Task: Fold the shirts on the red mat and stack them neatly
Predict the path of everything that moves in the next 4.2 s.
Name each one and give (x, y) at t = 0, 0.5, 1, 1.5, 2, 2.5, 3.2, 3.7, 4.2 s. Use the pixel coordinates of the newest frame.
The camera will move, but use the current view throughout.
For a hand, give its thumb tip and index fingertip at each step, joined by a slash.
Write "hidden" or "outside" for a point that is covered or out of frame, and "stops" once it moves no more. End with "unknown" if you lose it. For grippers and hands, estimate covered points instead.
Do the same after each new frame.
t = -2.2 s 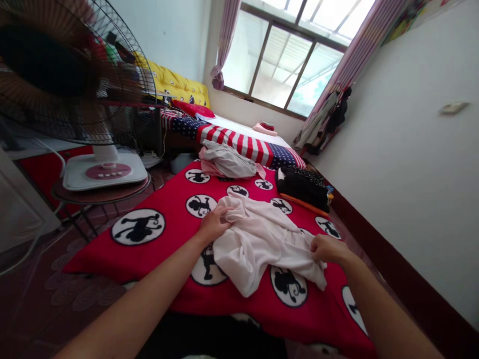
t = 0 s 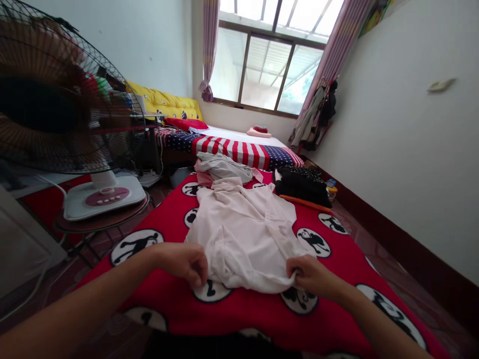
pale pink shirt: (243, 234) (241, 233) (252, 237) (246, 236) (247, 235) (245, 249) (248, 243) (245, 239) (244, 238)
right hand: (302, 279)/(290, 281) (279, 245)/(281, 231) (320, 234)/(320, 238) (317, 271)/(318, 272) (295, 293)/(299, 301) (295, 244)/(291, 243) (289, 209)/(288, 206) (293, 197)/(294, 201) (304, 208)/(307, 207)

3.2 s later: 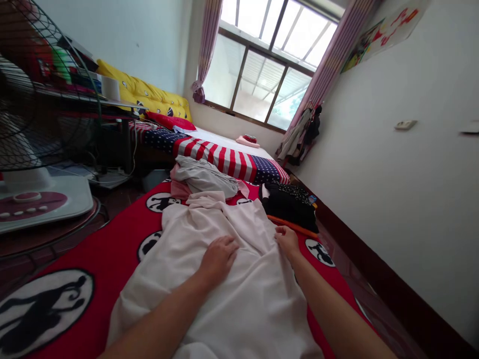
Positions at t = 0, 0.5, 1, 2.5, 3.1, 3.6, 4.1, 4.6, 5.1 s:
left hand: (235, 252)/(241, 248) (236, 254)/(240, 257) (235, 254)/(240, 254) (220, 236)/(225, 227) (170, 225)/(178, 220) (160, 240)/(159, 239) (215, 213)/(216, 208) unknown
right hand: (276, 235)/(275, 230) (281, 220)/(282, 224) (291, 234)/(295, 232) (239, 251)/(239, 239) (240, 250)/(239, 240) (239, 250)/(236, 246) (241, 250)/(237, 247) (242, 250)/(237, 247) (245, 246)/(243, 241)

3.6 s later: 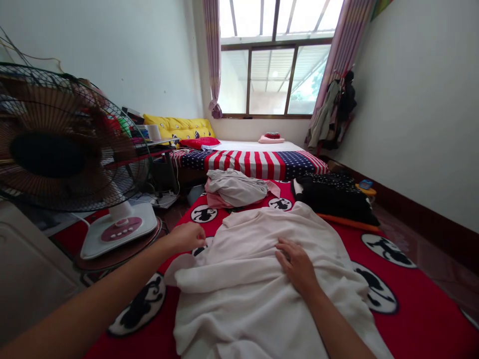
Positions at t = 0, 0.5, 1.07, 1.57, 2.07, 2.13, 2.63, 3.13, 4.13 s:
pale pink shirt: (266, 279) (268, 275) (264, 281) (261, 279) (258, 284) (260, 285) (266, 279) (261, 266) (267, 289)
left hand: (205, 246)/(204, 246) (248, 217)/(249, 212) unknown
right hand: (278, 251)/(274, 247) (280, 252)/(276, 248) (280, 251)/(276, 249) (283, 247)/(281, 243) (281, 249)/(278, 243) (281, 250)/(278, 244) (301, 228)/(302, 220) (292, 211)/(293, 214) (353, 270)/(348, 261)

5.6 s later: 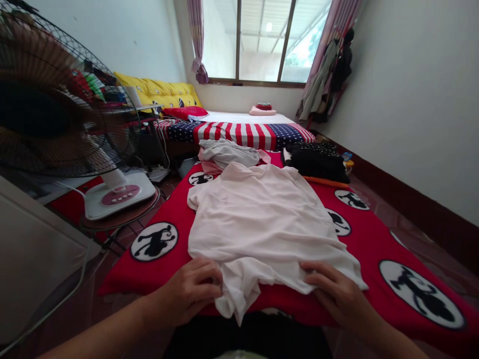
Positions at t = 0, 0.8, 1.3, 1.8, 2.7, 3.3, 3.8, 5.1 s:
pale pink shirt: (262, 227) (262, 235) (261, 239) (263, 240) (259, 196) (256, 196) (253, 235) (248, 227)
left hand: (214, 296)/(223, 298) (206, 302)/(219, 302) (203, 305)/(207, 310) (207, 263)/(198, 267) (212, 206)/(208, 203) (208, 195)/(205, 201) (195, 230)/(183, 239) (247, 236)/(251, 230)
right hand: (316, 284)/(306, 283) (340, 280)/(325, 273) (356, 289)/(339, 281) (354, 268)/(342, 265) (319, 217)/(325, 210) (317, 217)/(316, 220) unknown

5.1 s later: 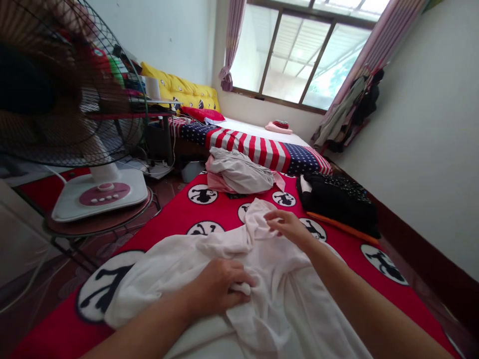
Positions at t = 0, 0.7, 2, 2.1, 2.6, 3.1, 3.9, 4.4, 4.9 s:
pale pink shirt: (251, 284) (249, 281) (266, 337) (268, 337) (263, 334) (264, 337) (259, 330) (270, 284) outside
left hand: (248, 303)/(254, 291) (247, 305)/(253, 277) (256, 294)/(267, 288) (251, 292)/(257, 277) (217, 289)/(212, 279) (212, 312)/(208, 303) (205, 278)/(200, 270) (158, 112)/(146, 109) (181, 91)/(188, 90)
right hand: (266, 224)/(262, 221) (274, 181)/(276, 187) (314, 257)/(311, 249) (320, 261)/(316, 258) outside/(362, 356) outside/(329, 335) (317, 260)/(316, 258) outside outside

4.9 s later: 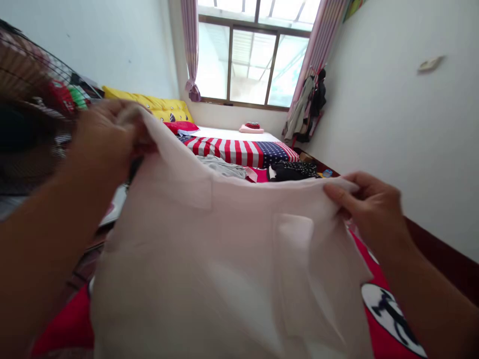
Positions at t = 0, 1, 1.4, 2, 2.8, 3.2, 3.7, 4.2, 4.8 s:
pale pink shirt: (228, 264) (244, 264) (228, 262) (225, 260) (234, 266) (224, 260) (228, 255) (225, 253) (222, 246)
left hand: (147, 121)/(152, 118) (216, 193)/(214, 188) (252, 311)/(256, 294) (239, 311)/(244, 316) (242, 289)/(245, 259) (203, 237)/(199, 218) (203, 221)/(198, 219) stops
right hand: (328, 187)/(332, 188) (284, 211)/(287, 208) (303, 225)/(307, 229) (336, 273)/(339, 274) (260, 225)/(259, 217) (229, 218)/(225, 213) (254, 202)/(255, 203) (231, 203)/(232, 195) (226, 197)/(227, 198)

